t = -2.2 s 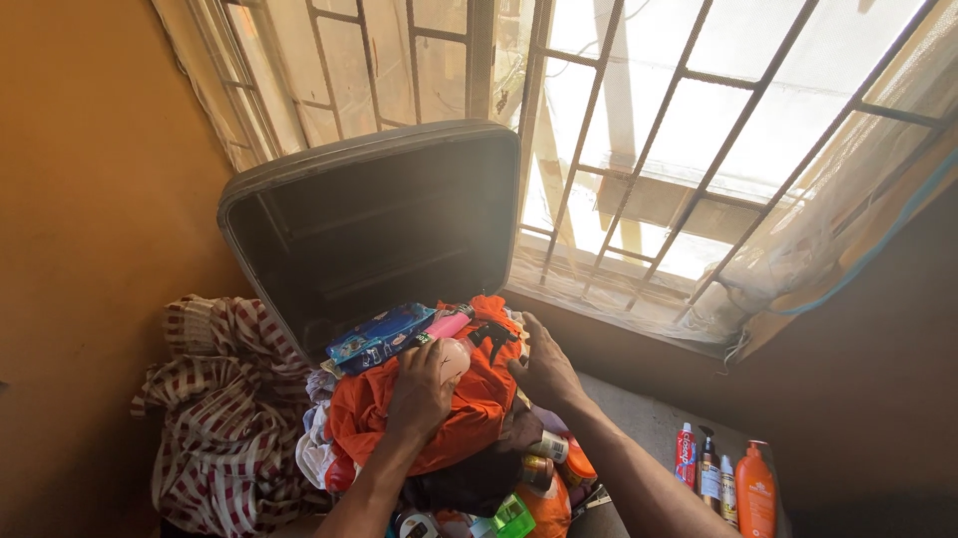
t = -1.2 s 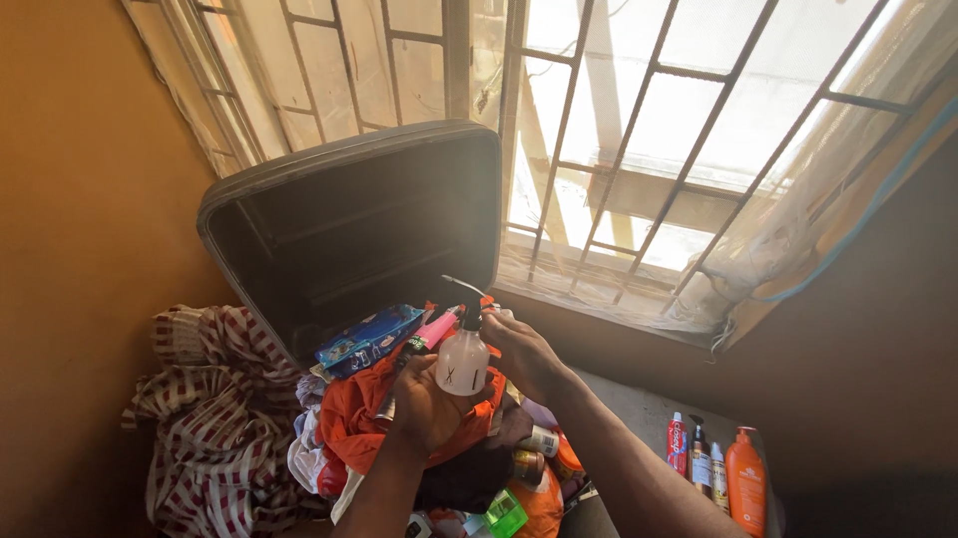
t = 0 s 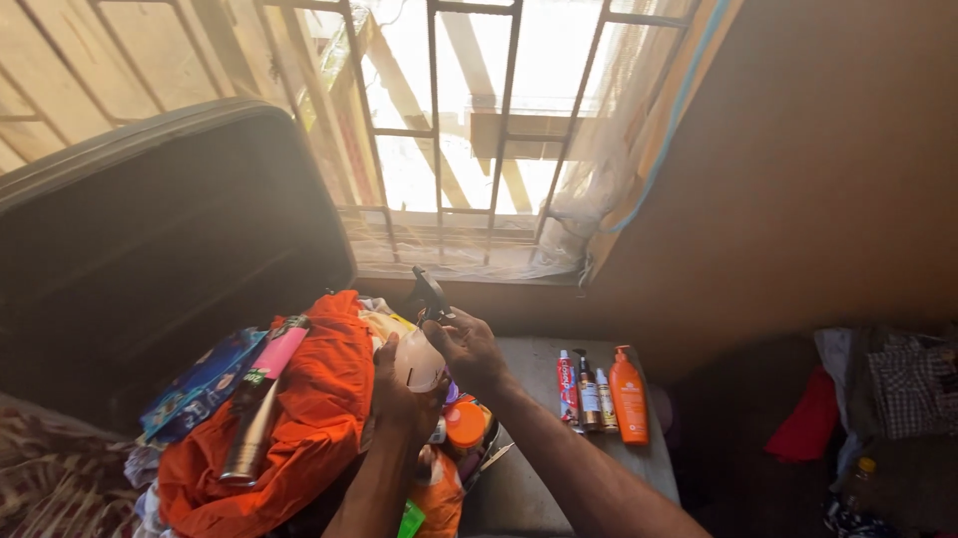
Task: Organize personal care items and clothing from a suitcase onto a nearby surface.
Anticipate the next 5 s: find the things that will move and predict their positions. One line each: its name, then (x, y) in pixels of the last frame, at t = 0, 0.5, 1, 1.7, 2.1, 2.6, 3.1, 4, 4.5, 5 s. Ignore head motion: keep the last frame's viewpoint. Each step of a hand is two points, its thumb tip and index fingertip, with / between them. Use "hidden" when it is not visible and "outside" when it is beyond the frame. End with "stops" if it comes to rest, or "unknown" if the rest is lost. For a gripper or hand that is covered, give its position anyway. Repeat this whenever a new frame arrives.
white spray bottle with black nozzle: (421, 357) (492, 343) (535, 333) (541, 335) (542, 340) (545, 355) stops
pink and black bottle: (278, 353) (278, 353) (278, 353) (278, 353) (278, 353) (278, 353) (278, 353) (278, 353) (246, 383) (248, 385)
left hand: (388, 337)/(418, 335) (456, 334)/(472, 340) (475, 345)/(467, 345) (500, 334)/(480, 318) (511, 334)/(491, 316) (510, 330)/(491, 307) (444, 313)/(425, 288) (201, 468)/(155, 458) (202, 434)/(165, 419) (213, 417)/(172, 403)
right hand: (426, 326)/(420, 322) (494, 317)/(491, 310) (529, 322)/(535, 311) (534, 329)/(543, 325) (536, 335)/(545, 326) (551, 359)/(554, 337) (545, 307)/(547, 284) (275, 384)/(247, 358) (263, 396)/(222, 369) (265, 391)/(225, 372)

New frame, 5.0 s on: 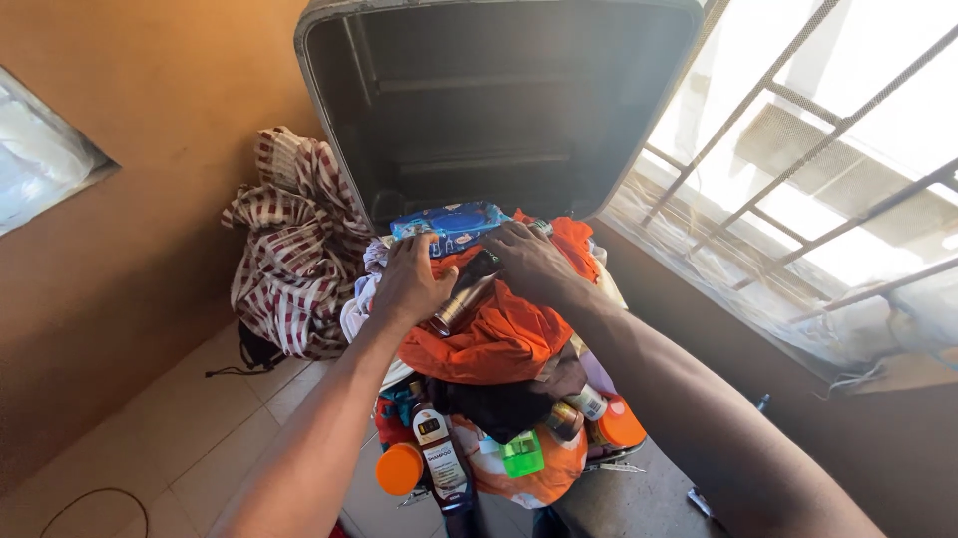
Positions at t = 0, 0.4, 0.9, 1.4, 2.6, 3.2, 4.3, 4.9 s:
pink and black bottle: (485, 262) (480, 255) (536, 223) (599, 239) (760, 359) (813, 398) (826, 505) (798, 513)
left hand: (453, 270)/(432, 237) (456, 271)/(433, 235) (536, 256)/(501, 227) (574, 234)/(606, 254) (744, 401)/(721, 368) (793, 429)/(773, 398) outside/(796, 510) outside/(785, 511)
right hand: (496, 277)/(480, 240) (494, 270)/(479, 235) (528, 210)/(546, 174) (626, 193)/(607, 181) (776, 309)/(778, 308) (819, 363)/(818, 354) (817, 465)/(834, 465) (788, 473)/(810, 468)

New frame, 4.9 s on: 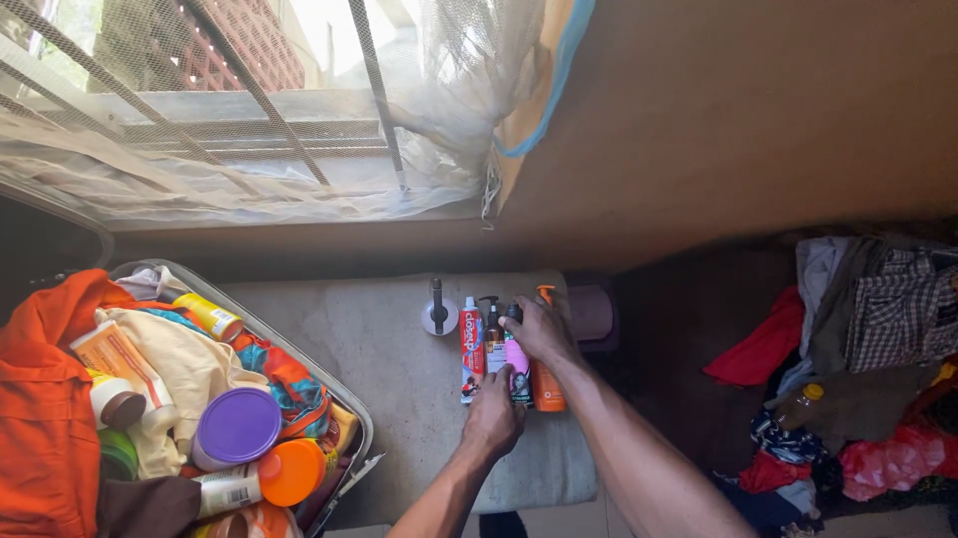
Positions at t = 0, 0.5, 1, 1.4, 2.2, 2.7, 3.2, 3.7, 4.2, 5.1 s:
pink and black bottle: (516, 356) (517, 360) (493, 365) stops
left hand: (518, 408)/(507, 364) (514, 392)/(503, 352) (410, 368)/(368, 320) (123, 438)/(36, 403) outside outside outside outside outside outside
right hand: (502, 319)/(519, 294) (509, 314)/(529, 291) (432, 306)/(442, 275) (201, 379)/(211, 336) outside outside outside outside outside outside

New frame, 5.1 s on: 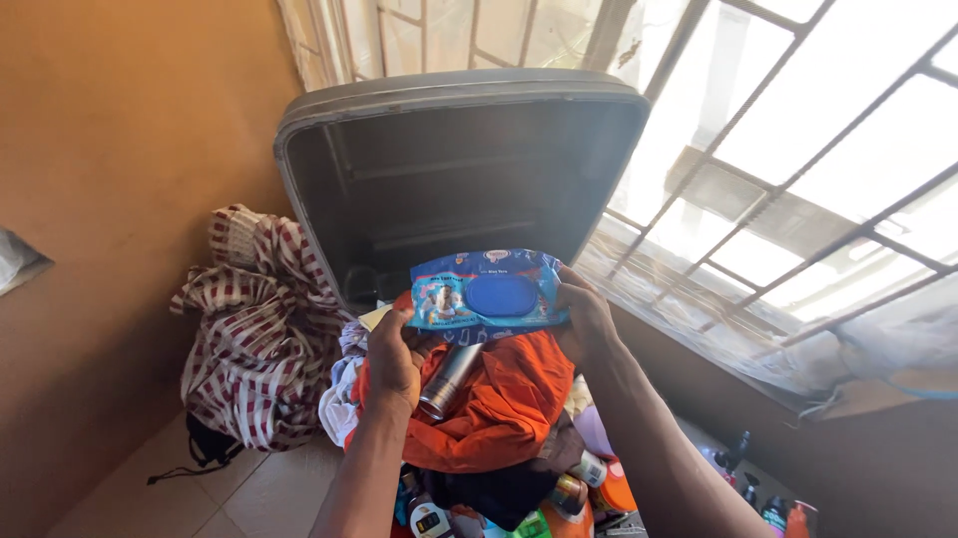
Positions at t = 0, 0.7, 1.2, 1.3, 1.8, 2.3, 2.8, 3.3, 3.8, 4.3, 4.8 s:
blue pack of baby wipes: (486, 294) (557, 327) (564, 340) (568, 343) (568, 350) (577, 366) (598, 369) (600, 370) (596, 365) (604, 365) (628, 375)
left hand: (404, 308)/(420, 310) (478, 321)/(489, 323) (473, 324)/(485, 323) (471, 324)/(482, 329) (466, 325)/(479, 332) (496, 328)/(496, 331) (521, 328)/(522, 335) (522, 330)/(522, 337) (511, 327)/(515, 331) (519, 329)/(530, 316) (609, 355)/(594, 340)
right hand: (554, 302)/(536, 262) (644, 304)/(619, 299) (667, 317)/(647, 322) (679, 318)/(658, 324) (682, 322)/(678, 325) (681, 325)/(662, 325) (691, 317)/(674, 330) (690, 319)/(675, 332) (678, 308)/(665, 315) (682, 309)/(665, 312) (658, 327)/(649, 331)

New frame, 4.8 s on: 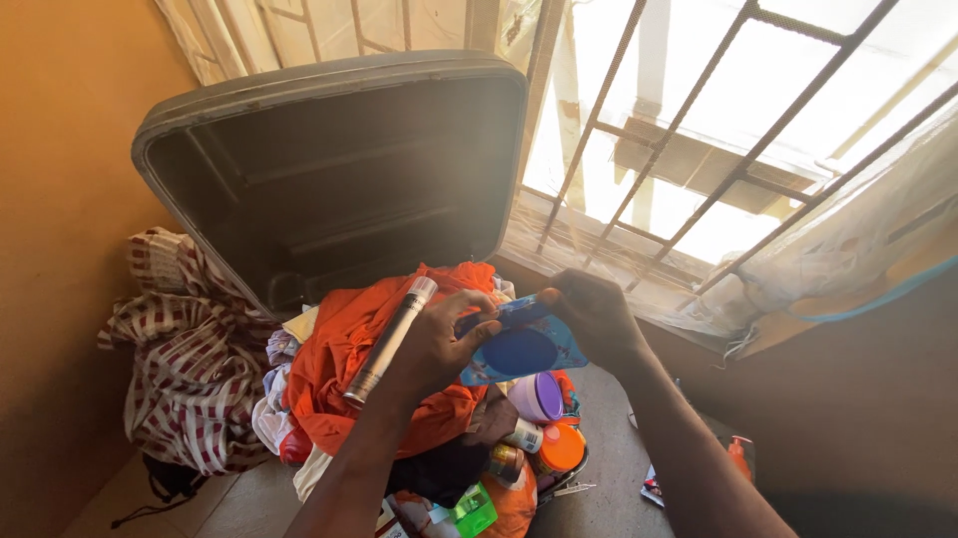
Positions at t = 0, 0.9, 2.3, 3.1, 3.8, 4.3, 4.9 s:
white spray bottle with black nozzle: (666, 412) (666, 412) (666, 412) (666, 412) (678, 388) (709, 374) (671, 381)
blue pack of baby wipes: (521, 342) (557, 386) (619, 480) (627, 470) (618, 409) (623, 398) (622, 418)
left hand: (500, 326)/(491, 315) (513, 335)/(546, 356) (580, 450)/(584, 456) (618, 462)/(602, 456) (610, 399)/(587, 390) (614, 377)/(613, 378) (603, 400)/(593, 377)
right hand: (543, 292)/(542, 297) (615, 298)/(603, 303) (652, 479)/(655, 467) (667, 475)/(676, 464) (671, 389)/(672, 395) (713, 384)/(714, 378) (665, 382)/(670, 381)

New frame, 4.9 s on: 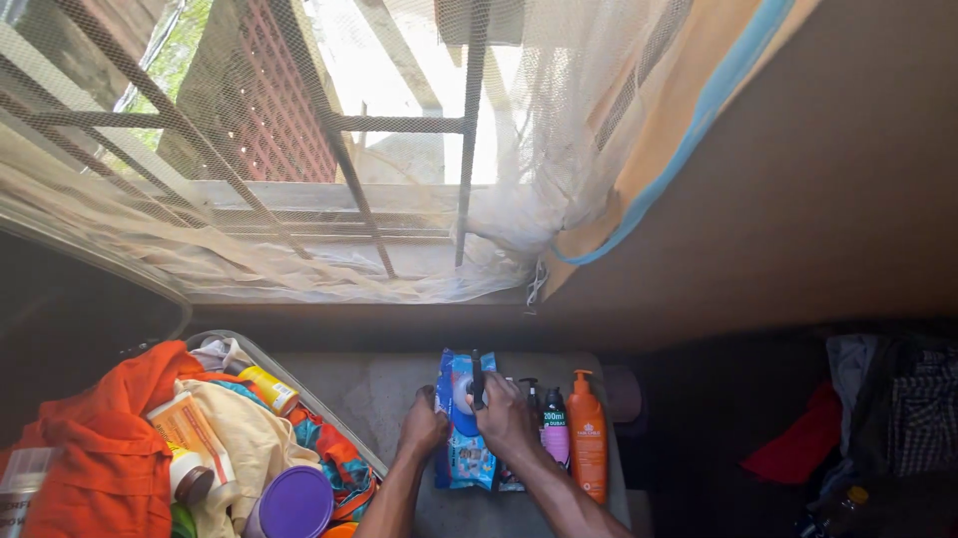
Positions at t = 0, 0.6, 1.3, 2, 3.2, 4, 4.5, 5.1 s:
white spray bottle with black nozzle: (472, 395) (466, 401) (466, 434) stops
blue pack of baby wipes: (465, 423) (459, 434) (450, 482) stops
silver aerosol can: (18, 501) (18, 501) (18, 501) (18, 501) (66, 502) outside outside (329, 532)
left hand: (439, 412)/(427, 385) (440, 428)/(418, 395) (372, 454)/(332, 412) outside outside outside outside outside/(277, 536)
right hand: (469, 395)/(479, 386) (471, 420)/(488, 376) (447, 441)/(474, 387) outside outside outside outside outside

